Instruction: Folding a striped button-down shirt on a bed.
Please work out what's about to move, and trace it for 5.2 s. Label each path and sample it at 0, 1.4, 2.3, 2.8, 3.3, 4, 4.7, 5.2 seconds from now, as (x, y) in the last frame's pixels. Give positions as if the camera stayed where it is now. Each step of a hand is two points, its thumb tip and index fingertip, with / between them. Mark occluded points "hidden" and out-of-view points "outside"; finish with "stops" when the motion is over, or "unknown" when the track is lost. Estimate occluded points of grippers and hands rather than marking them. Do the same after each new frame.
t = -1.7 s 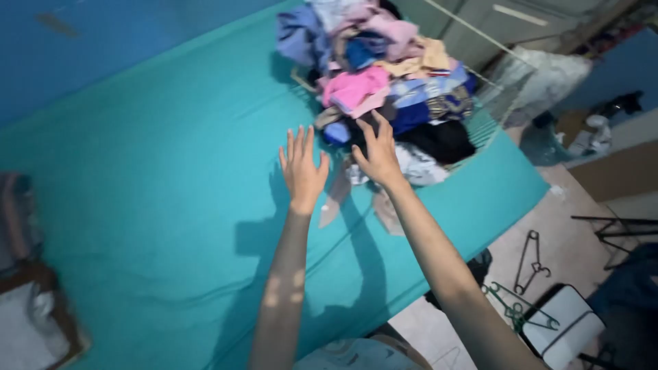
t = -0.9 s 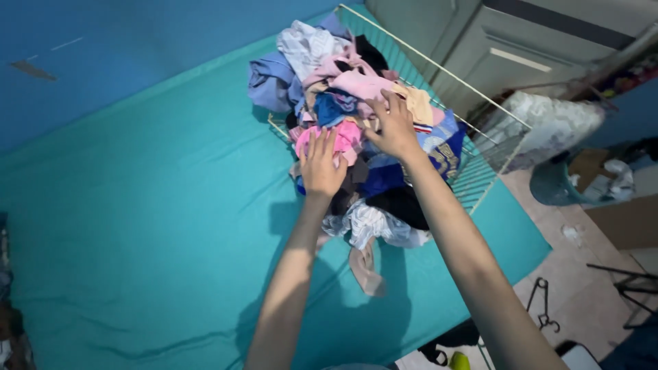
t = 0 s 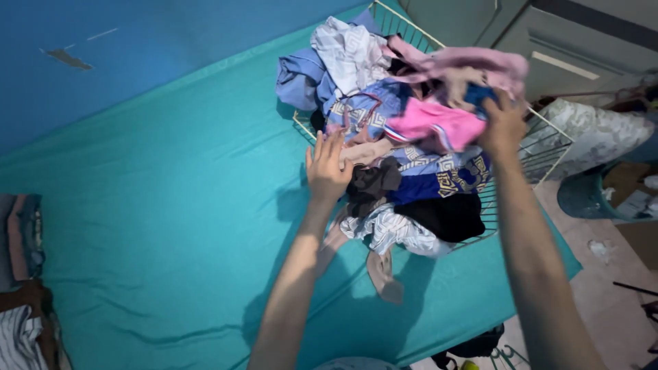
blue and white striped button-down shirt: (394, 228) (394, 228) (479, 168) (294, 260) outside outside outside outside
bunch of pink, cream and teal clothes: (452, 101) (519, 163) stops
bunch of dark, beige and blue clothes: (401, 177) (440, 134) hidden hidden hidden hidden hidden hidden
left hand: (348, 160)/(340, 135) (353, 165)/(353, 146) (427, 126)/(413, 118) (202, 41)/(211, 60) unknown
right hand: (480, 120)/(480, 104) (472, 125)/(508, 102) (553, 45)/(552, 50) (376, 147)/(387, 131) (340, 158)/(344, 126) (157, 182)/(148, 166) (101, 222)/(53, 208) (127, 308)/(135, 264)

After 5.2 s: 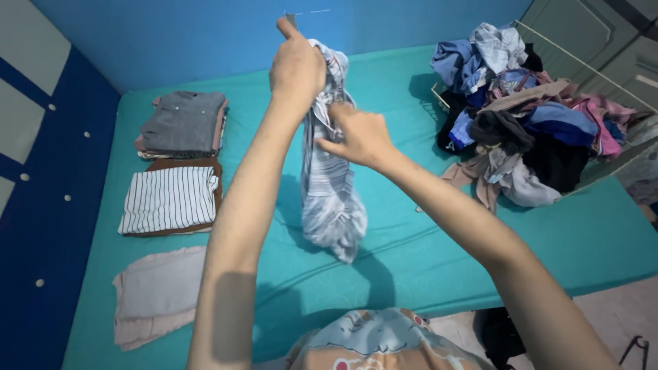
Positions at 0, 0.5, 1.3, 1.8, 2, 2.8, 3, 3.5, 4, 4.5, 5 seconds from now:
blue and white striped button-down shirt: (329, 170) (347, 117) (312, 170) (358, 153) (382, 145) (406, 147) (397, 156) (310, 219) (328, 247) (327, 237) (347, 251)
left hand: (311, 49)/(274, 23) (307, 57)/(307, 64) (322, 110)/(302, 87) (379, 181)/(378, 149) (332, 195)/(308, 178) (266, 192)/(249, 171) (227, 185)/(217, 174) (234, 173)/(219, 165) (296, 186)/(267, 166) (273, 127)/(256, 92) (300, 165)/(277, 125)
right hand: (321, 134)/(338, 106) (374, 48)/(375, 48) (364, 101)/(361, 109) (362, 119)/(357, 111) (356, 129)/(352, 120) (339, 155)/(338, 145) (315, 162)/(316, 150) (293, 238)/(295, 223) (323, 260)/(303, 235) (339, 221)/(330, 204) (346, 142)/(356, 117)

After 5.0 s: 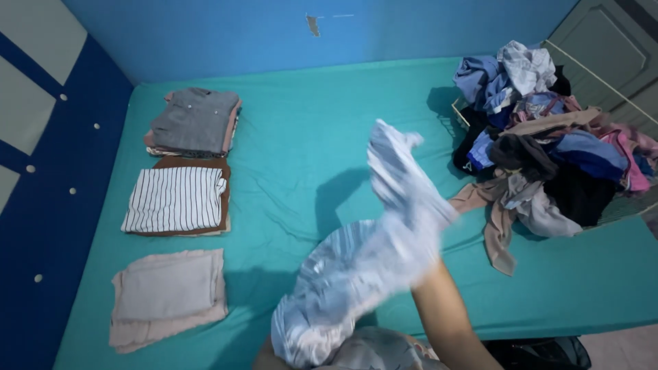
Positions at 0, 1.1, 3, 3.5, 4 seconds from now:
blue and white striped button-down shirt: (365, 262) (356, 280) hidden (341, 230) (339, 240)
left hand: (315, 171)/(295, 130) (282, 242)/(286, 225) unknown
right hand: (365, 152)/(377, 128) (418, 192)/(423, 182) unknown

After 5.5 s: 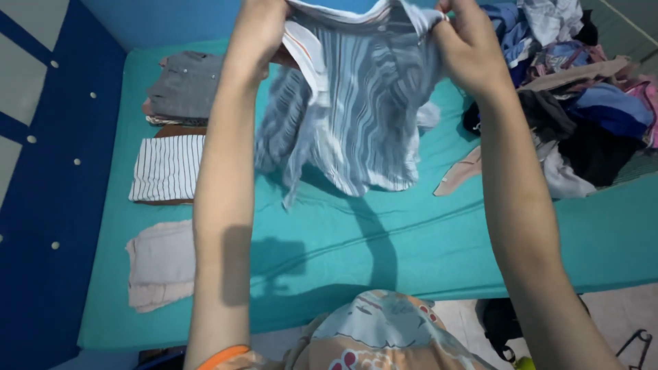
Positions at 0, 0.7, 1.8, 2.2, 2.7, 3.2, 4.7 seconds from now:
blue and white striped button-down shirt: (355, 103) (338, 183) (332, 187) (327, 191) (329, 194) (331, 194) (330, 189)
right hand: (433, 26)/(436, 22) (353, 58)/(357, 43) (358, 245)/(347, 237) (361, 251)/(361, 245) (372, 248)/(377, 243) (356, 235)/(357, 230) (348, 221)/(347, 217)

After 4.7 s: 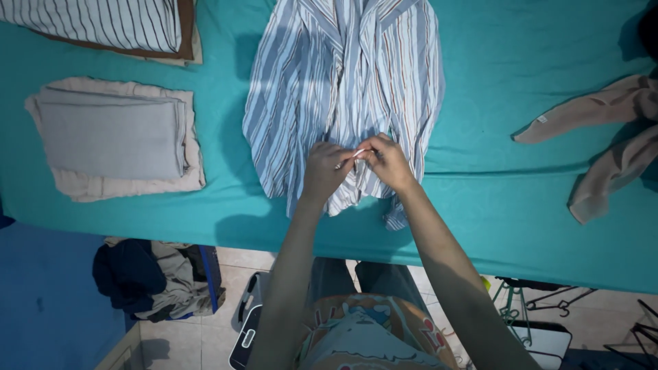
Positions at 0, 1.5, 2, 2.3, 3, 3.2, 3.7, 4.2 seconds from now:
blue and white striped button-down shirt: (347, 98) (343, 95) (357, 97) (354, 74) outside outside (360, 149) (370, 160)
left hand: (354, 161)/(352, 156) (316, 205)/(302, 194) (232, 159)/(222, 132) (202, 81)/(193, 76) (145, 55)/(136, 17) (221, 189)/(218, 155) (316, 244)/(314, 220) (332, 66)/(324, 64)
right hand: (360, 154)/(361, 149) (376, 182)/(387, 166) (473, 137)/(499, 104) (493, 112)/(513, 82) outside (559, 187)/(572, 161) (411, 228)/(403, 217) (409, 77)/(416, 62)

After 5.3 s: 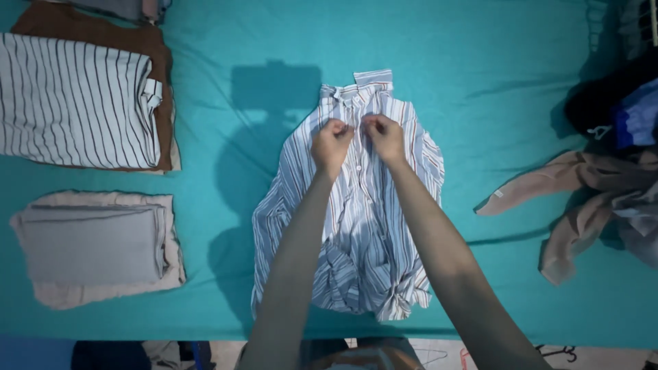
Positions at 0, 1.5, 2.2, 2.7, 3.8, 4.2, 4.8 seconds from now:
left hand: (353, 129)/(344, 127) (345, 146)/(342, 142) (347, 144)/(347, 141) (348, 146)/(345, 139) (332, 149)/(333, 143) (338, 160)/(333, 156) (338, 164)/(340, 166)
right hand: (368, 126)/(366, 120) (354, 141)/(357, 137) (355, 141)/(356, 139) (356, 143)/(351, 141) (348, 138)/(352, 135) (359, 130)/(362, 124) (356, 169)/(361, 166)

